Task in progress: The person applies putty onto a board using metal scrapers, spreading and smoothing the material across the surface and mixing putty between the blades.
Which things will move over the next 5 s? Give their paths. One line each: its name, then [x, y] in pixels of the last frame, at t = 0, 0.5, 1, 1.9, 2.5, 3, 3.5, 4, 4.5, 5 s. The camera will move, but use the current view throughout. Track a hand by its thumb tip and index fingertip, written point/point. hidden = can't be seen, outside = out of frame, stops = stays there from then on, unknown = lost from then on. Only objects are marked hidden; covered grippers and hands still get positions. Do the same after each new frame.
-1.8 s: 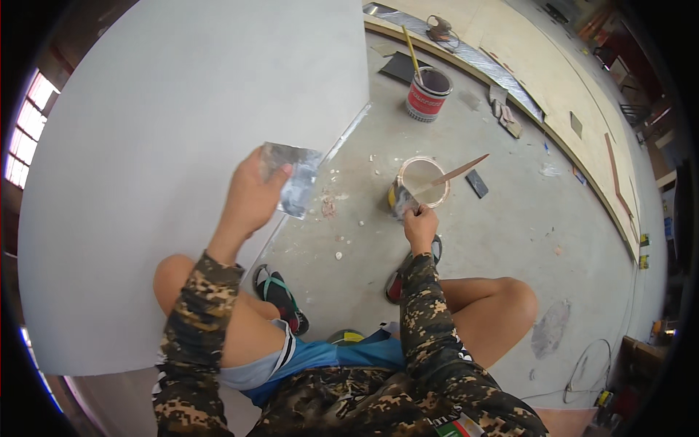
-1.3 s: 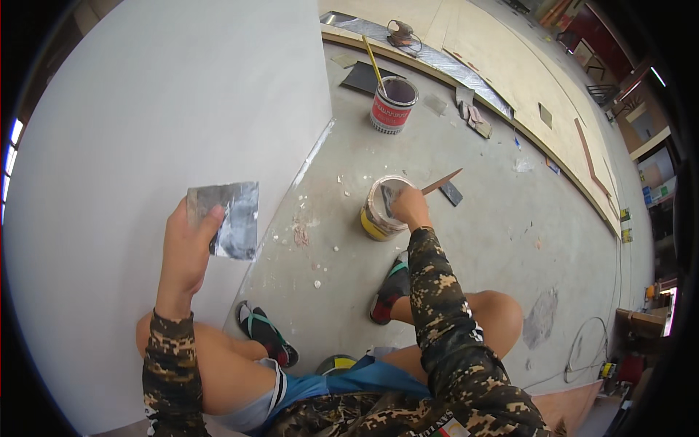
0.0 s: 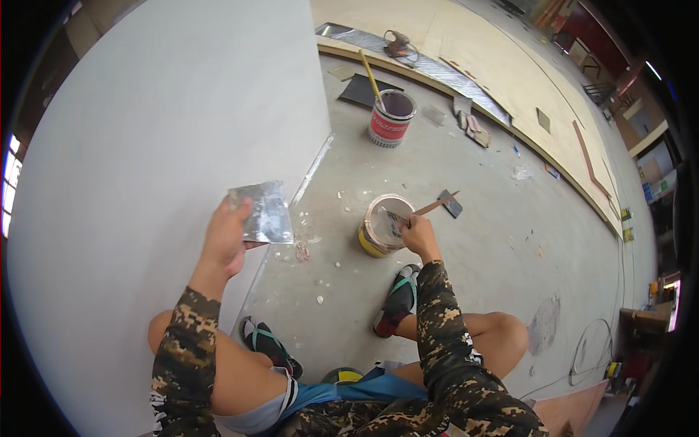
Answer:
wide metal scraper: [262, 213] [362, 220] [358, 222] [244, 196] [155, 214] [158, 217] [157, 220] [153, 226] [166, 217] [169, 213]
small metal scraper: [398, 223] [396, 223] [386, 226] [289, 199] [314, 206] [313, 177] [308, 175] [281, 146] [313, 180] [315, 174]
left hand: [248, 197]/[254, 190] [351, 210]/[359, 209] [349, 213]/[358, 204] [226, 188]/[236, 176] [129, 214]/[143, 189] [133, 213]/[149, 191] [133, 210]/[148, 193] [130, 216]/[144, 196] [142, 204]/[159, 188] [144, 200]/[160, 184]
right hand: [398, 225]/[403, 222] [404, 241]/[406, 223] [387, 257]/[380, 238] [324, 224]/[291, 206] [317, 208]/[315, 202] [317, 172]/[320, 174] [312, 170]/[314, 172] [281, 158]/[283, 143] [317, 176]/[318, 178] [315, 169]/[315, 172]

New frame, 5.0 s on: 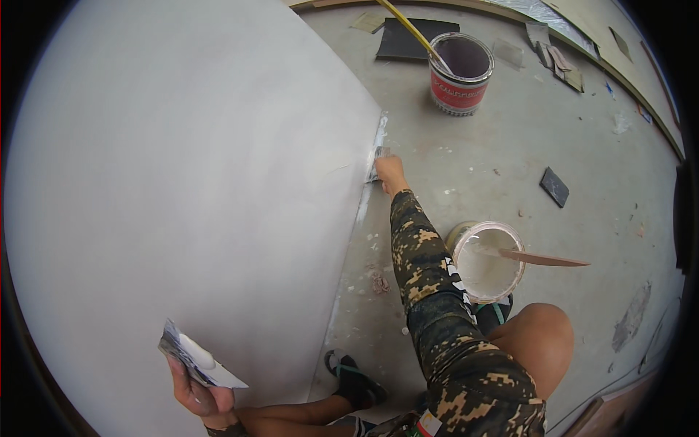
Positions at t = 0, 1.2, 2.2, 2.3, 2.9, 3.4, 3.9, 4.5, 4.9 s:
wide metal scraper: [198, 357] [205, 366] [205, 372] [215, 373] [206, 374] [209, 394] [212, 395] [208, 398] [208, 405]
small metal scraper: [378, 165] [371, 190] [365, 217] [372, 212] [369, 208] [304, 271] [361, 235] [363, 227] [307, 306]
left hand: [168, 359]/[174, 331] [175, 362]/[180, 336] [173, 369]/[178, 348] [180, 368]/[188, 346] [174, 369]/[181, 349] [176, 392]/[192, 375] [180, 394]/[188, 375] [177, 393]/[170, 361] [177, 401]/[169, 368]
right hand: [375, 160]/[377, 162] [372, 185]/[376, 185] [365, 224]/[370, 224] [375, 210]/[381, 211] [368, 203]/[375, 202] [317, 289]/[306, 270] [363, 233]/[366, 235] [359, 227]/[362, 223] [325, 315]/[319, 304]

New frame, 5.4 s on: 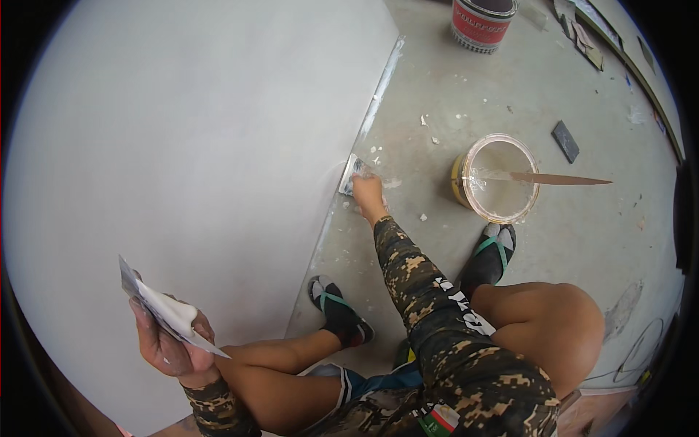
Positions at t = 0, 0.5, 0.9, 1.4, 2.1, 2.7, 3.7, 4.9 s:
wide metal scraper: [167, 310] [159, 323] [157, 323] [153, 286] [221, 234] [221, 247] [125, 295] [131, 281]
small metal scraper: [353, 175] [337, 171] [330, 223] [345, 195] [303, 205] [263, 277] [307, 50] [302, 64]
left hand: [132, 306]/[130, 262] [131, 313]/[125, 271] [129, 319]/[122, 276] [137, 291]/[137, 251] [187, 230]/[210, 209] [192, 245]/[209, 218] [102, 319]/[98, 284] [104, 304]/[103, 264]
right hand: [353, 174]/[360, 177] [332, 184]/[338, 173] [327, 235]/[328, 225] [343, 194]/[344, 196] [317, 213]/[306, 199] [275, 282]/[240, 267] [319, 71]/[306, 38] [308, 72]/[301, 49]

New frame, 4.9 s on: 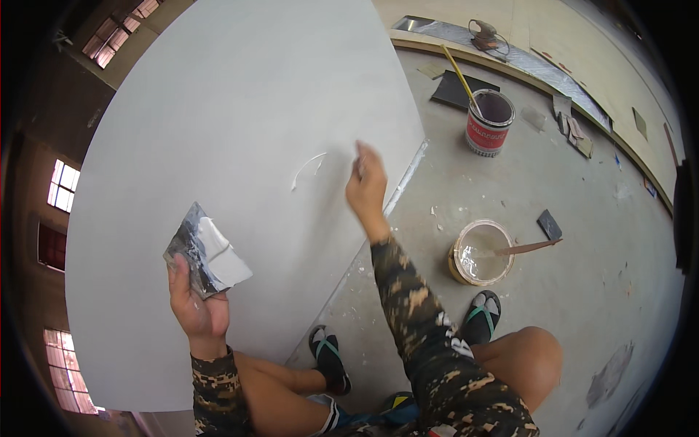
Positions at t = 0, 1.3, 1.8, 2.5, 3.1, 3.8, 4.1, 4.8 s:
small metal scraper: [357, 154] [318, 211] [325, 190] [319, 184] [354, 172] [365, 154] [319, 252] [390, 190]
right hand: [359, 160]/[359, 143] [326, 230]/[321, 204] [334, 209]/[328, 187] [326, 209]/[320, 182] [351, 194]/[355, 169] [362, 165]/[363, 156] [326, 270]/[318, 246] [385, 191]/[384, 188]

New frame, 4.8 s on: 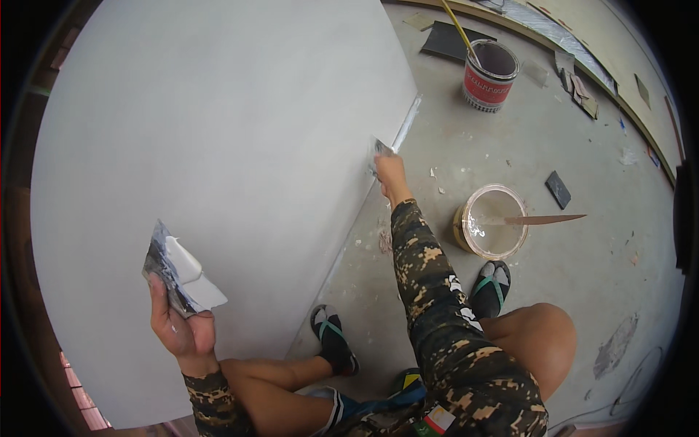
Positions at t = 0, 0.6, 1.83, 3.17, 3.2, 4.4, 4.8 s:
wide metal scraper: [181, 272] [194, 266] [190, 290] [185, 287] [185, 287] [156, 301] [148, 307]
small metal scraper: [381, 153] [304, 255] [319, 227] [330, 185] [327, 181] [352, 271] [342, 263]
left hand: [151, 279]/[161, 248] [163, 271]/[177, 243] [167, 284]/[179, 261] [160, 296]/[168, 272] [161, 297]/[169, 273] [133, 315]/[136, 286] [134, 318]/[139, 292]
right hand: [375, 155]/[375, 151] [323, 279]/[302, 258] [331, 245]/[322, 226] [331, 206]/[330, 183] [329, 198]/[327, 174] [355, 272]/[353, 269] [340, 262]/[345, 261]

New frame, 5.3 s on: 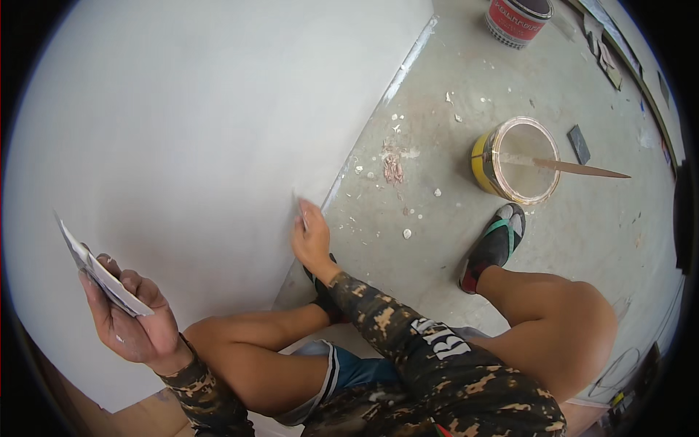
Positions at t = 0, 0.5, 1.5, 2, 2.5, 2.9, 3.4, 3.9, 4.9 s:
wide metal scraper: [102, 270] [105, 260] [112, 260] [111, 259] [110, 254] [110, 252] [112, 252] [107, 261] [110, 263]
small metal scraper: [301, 209] [341, 202] [357, 174] [303, 190] [367, 155] [329, 155] [376, 144] [295, 205] [315, 183]
left hand: [88, 284]/[88, 243] [93, 276]/[95, 234] [94, 271]/[101, 241] [91, 269]/[96, 229] [97, 263]/[100, 222] [90, 263]/[101, 231] [92, 264]/[101, 227] [92, 272]/[92, 224] [96, 271]/[97, 227]
right hand: [302, 216]/[305, 200] [340, 201]/[340, 199] [358, 172]/[361, 173] [302, 205]/[304, 191] [366, 153]/[371, 156] [326, 166]/[330, 152] [378, 142]/[380, 146] [313, 222]/[306, 198] [316, 201]/[314, 184]

